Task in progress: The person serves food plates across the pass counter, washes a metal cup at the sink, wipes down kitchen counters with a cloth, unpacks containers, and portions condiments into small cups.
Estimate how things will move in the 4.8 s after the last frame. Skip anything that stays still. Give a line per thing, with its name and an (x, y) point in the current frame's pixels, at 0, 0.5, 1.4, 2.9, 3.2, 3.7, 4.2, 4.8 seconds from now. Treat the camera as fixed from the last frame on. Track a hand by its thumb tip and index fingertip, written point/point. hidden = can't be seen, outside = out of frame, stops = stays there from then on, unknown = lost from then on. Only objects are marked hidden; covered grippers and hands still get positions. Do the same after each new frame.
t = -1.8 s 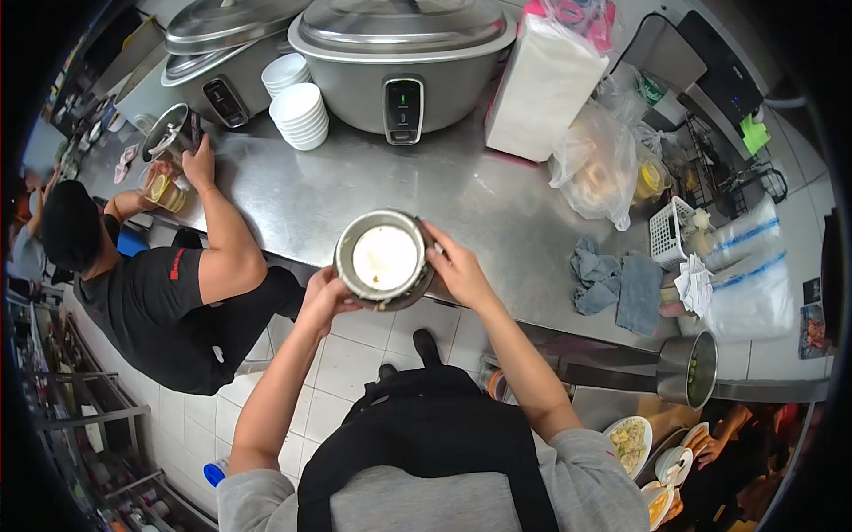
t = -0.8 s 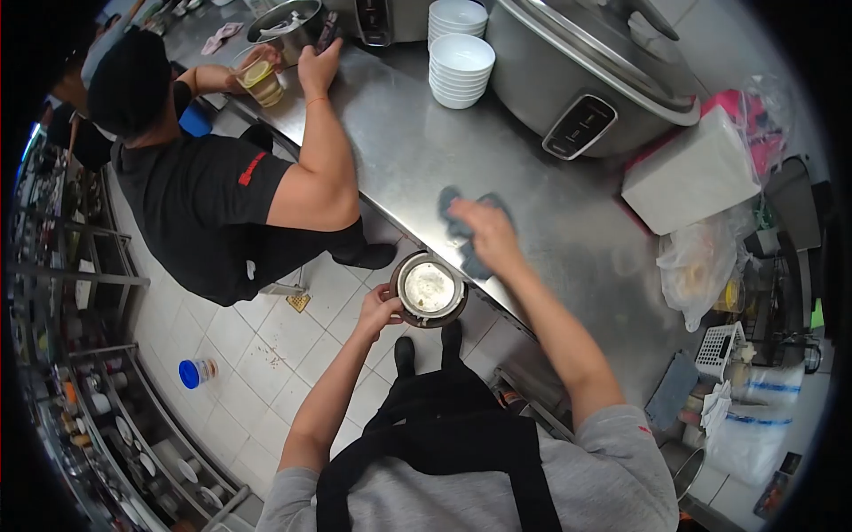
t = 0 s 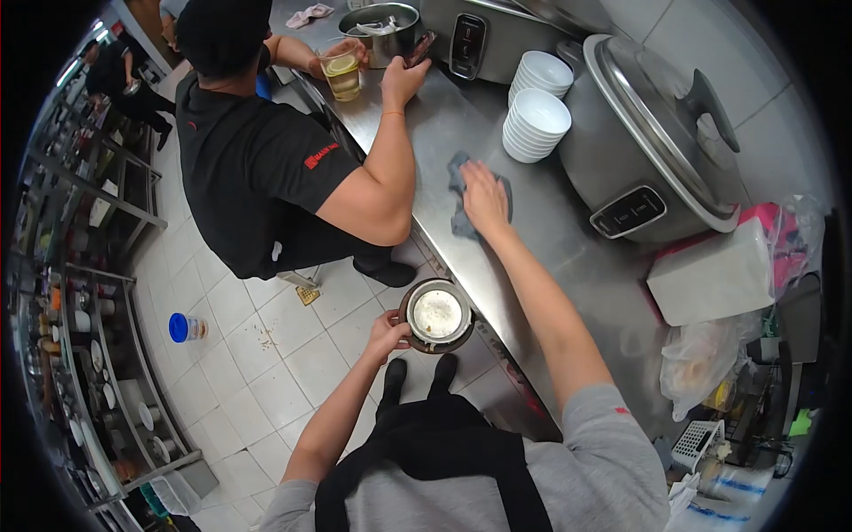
small metal cup: (438, 314) (434, 311) (468, 354) (127, 306) (104, 268) (95, 205) (92, 208) (80, 276)
brown pot with sauce bowl: (435, 323) (431, 321) (460, 366) (133, 314) (108, 274) (97, 209) (96, 210) (89, 273)
blue-grey cloth: (473, 196) (515, 205) (547, 373) hidden hidden hidden hidden hidden
left hand: (409, 326)/(404, 311) (406, 325)/(401, 311) (434, 359)/(431, 340) (121, 328)/(129, 324) (99, 288)/(107, 285) (90, 221)/(96, 221) (91, 220)/(96, 226) (88, 275)/(93, 283)
right hand: (458, 188)/(461, 169) (521, 187)/(524, 176) (551, 388)/(550, 366) (119, 282)/(131, 287) (98, 245)/(108, 249) (93, 188)/(99, 190) (86, 200)/(89, 199) (73, 277)/(74, 275)

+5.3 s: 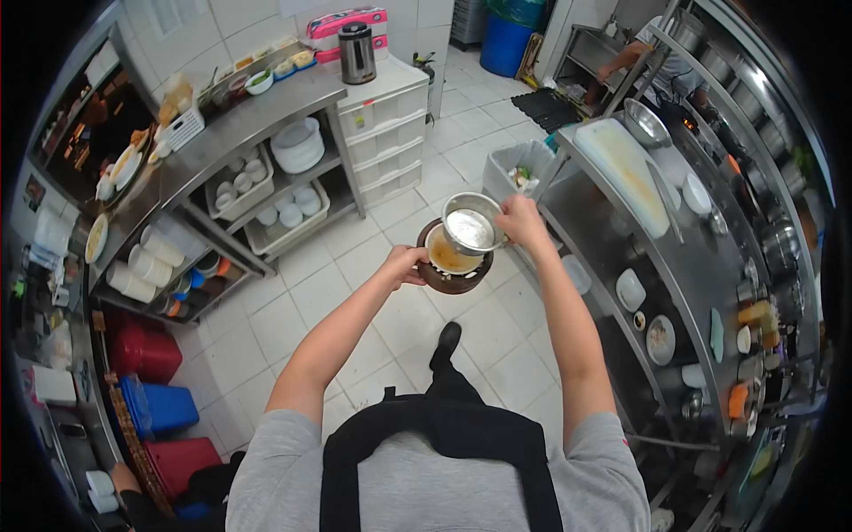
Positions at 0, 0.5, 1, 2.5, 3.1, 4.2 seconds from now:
small metal cup: (473, 223) (485, 80) (496, 34) (546, 34) (550, 58) (419, 104)
brown pot with sauce bowl: (453, 258) (478, 109) (488, 52) outside hidden hidden
left hand: (428, 252)/(427, 256) (459, 104)/(458, 112) (475, 47)/(475, 53) outside outside (476, 101)/(472, 118)
right hand: (503, 213)/(506, 218) (503, 74)/(506, 77) (509, 30)/(511, 32) (554, 33)/(555, 35) (555, 57)/(556, 59) (400, 96)/(395, 98)

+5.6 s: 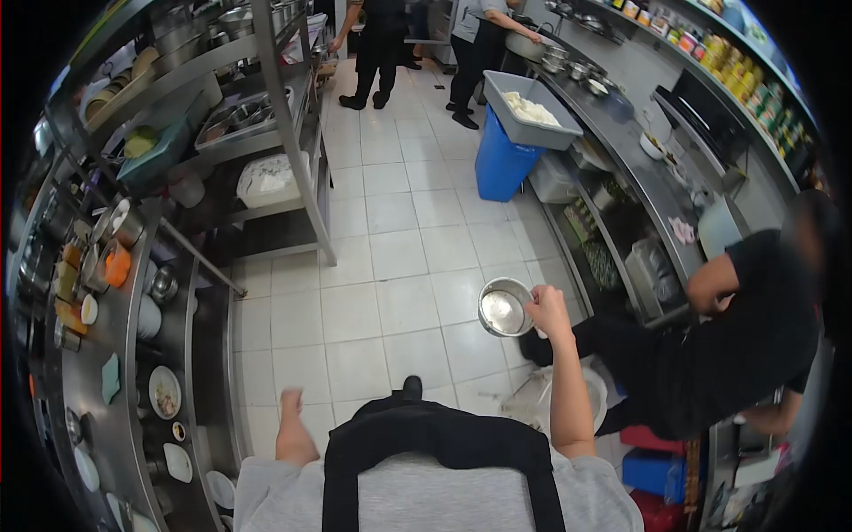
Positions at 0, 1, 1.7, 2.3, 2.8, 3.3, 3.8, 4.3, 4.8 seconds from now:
small metal cup: (505, 307) (465, 80) (440, 38) (425, 22) (460, 6) (496, 11) (528, 35) (531, 46) (534, 45)
left hand: (303, 383)/(300, 389) (340, 198)/(339, 203) (431, 31)/(430, 38) (420, 18)/(420, 23) (454, 4)/(456, 7) (493, 10)/(495, 13) (526, 33)/(528, 38) (530, 44)/(531, 47) (539, 44)/(540, 46)
right hand: (533, 298)/(537, 296) (476, 75)/(477, 76) (447, 35)/(448, 35) (436, 13)/(438, 13) (459, 13)/(465, 13) (490, 10)/(495, 10) (531, 31)/(533, 32) (531, 45)/(535, 47) (536, 43)/(537, 45)

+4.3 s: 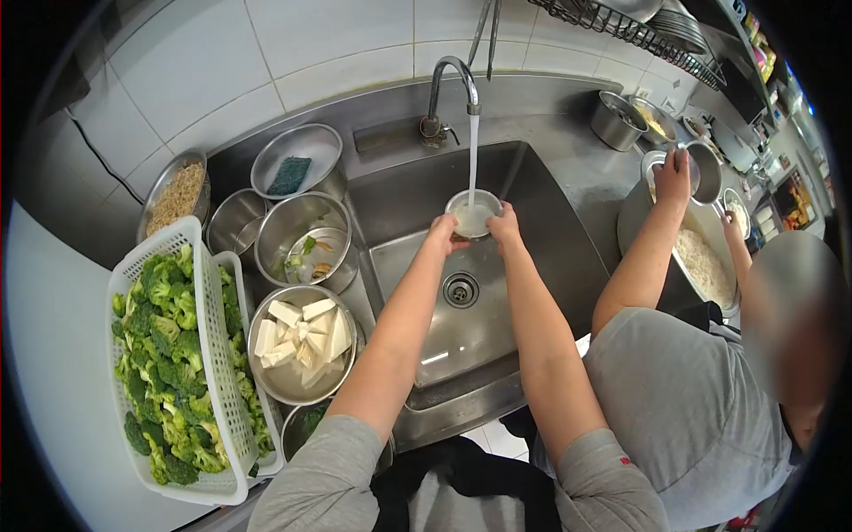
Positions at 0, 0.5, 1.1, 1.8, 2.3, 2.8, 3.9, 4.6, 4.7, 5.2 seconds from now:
small metal cup: (474, 213) (480, 198) (474, 219) (474, 204) (488, 213) (481, 193) (474, 191) (492, 181) (491, 188) (451, 201)
left hand: (457, 212)/(459, 214) (470, 177)/(472, 177) (455, 202)/(459, 192) (465, 198)/(451, 182) (477, 191)/(475, 186) (471, 196)/(466, 186) (460, 185)/(452, 174) (482, 185)/(483, 180) (477, 182)/(478, 171) (443, 203)/(439, 200)
right hand: (494, 214)/(495, 199) (490, 188)/(495, 191) (469, 196)/(477, 190) (487, 182)/(497, 189) (483, 180)/(481, 180) (502, 175)/(501, 181) (483, 204)/(483, 199) (512, 186)/(505, 193) (511, 198)/(506, 202) (465, 165)/(465, 160)

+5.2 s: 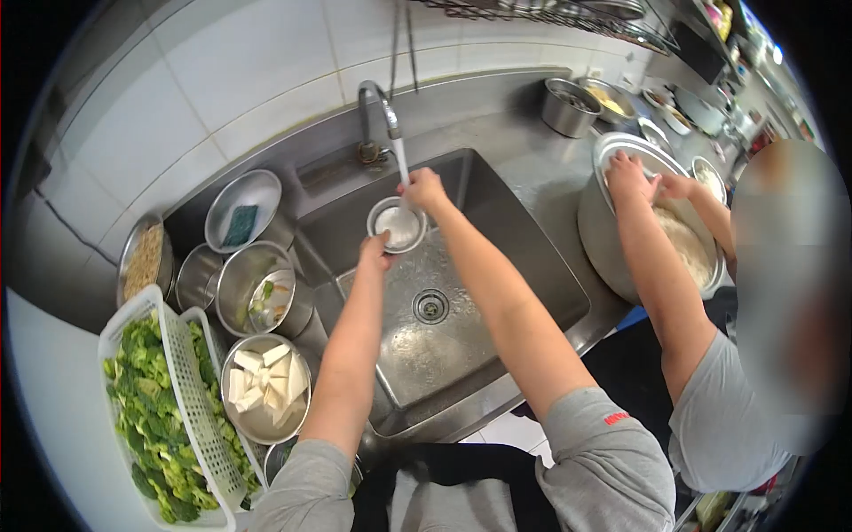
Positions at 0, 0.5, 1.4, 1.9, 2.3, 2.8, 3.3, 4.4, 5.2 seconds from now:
small metal cup: (397, 225) (424, 213) (459, 281) (452, 356) (584, 392) (667, 407) (707, 412) (746, 394) (747, 382)
left hand: (390, 228)/(387, 224) (406, 201)/(414, 188) (447, 273)/(459, 257) (452, 344)/(460, 323) (482, 485)/(492, 478) (583, 462)/(588, 452) (706, 411)/(711, 404) (747, 389)/(749, 388) (751, 377)/(754, 371)
right hand: (402, 187)/(402, 182) (447, 177)/(445, 173) (527, 455)/(533, 444) outside outside outside (690, 506)/(690, 504) (717, 508)/(712, 512) unknown

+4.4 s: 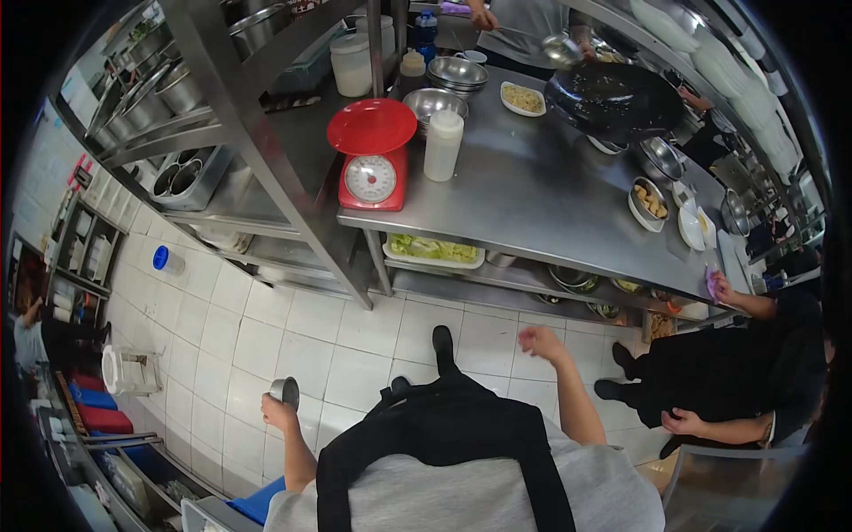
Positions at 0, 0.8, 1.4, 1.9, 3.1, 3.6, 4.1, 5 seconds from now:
small metal cup: (284, 394) (292, 455) (280, 448) (224, 437) (122, 455) (87, 445) (74, 454) hidden
white plate of fried rice: (523, 98) (522, 100) (542, 154) (333, 298) (94, 367) (74, 375) (56, 391) hidden
left hand: (278, 402)/(270, 393) (279, 452)/(271, 460) (276, 444)/(268, 452) (223, 449)/(214, 443) (122, 460)/(125, 467) (85, 451)/(89, 454) (73, 459)/(77, 464) unknown
right hand: (517, 341)/(518, 334) (538, 109)/(539, 114) (568, 165)/(565, 166) (362, 301)/(361, 292) (86, 353)/(88, 355) (66, 363)/(68, 365) (52, 384)/(54, 385) unknown

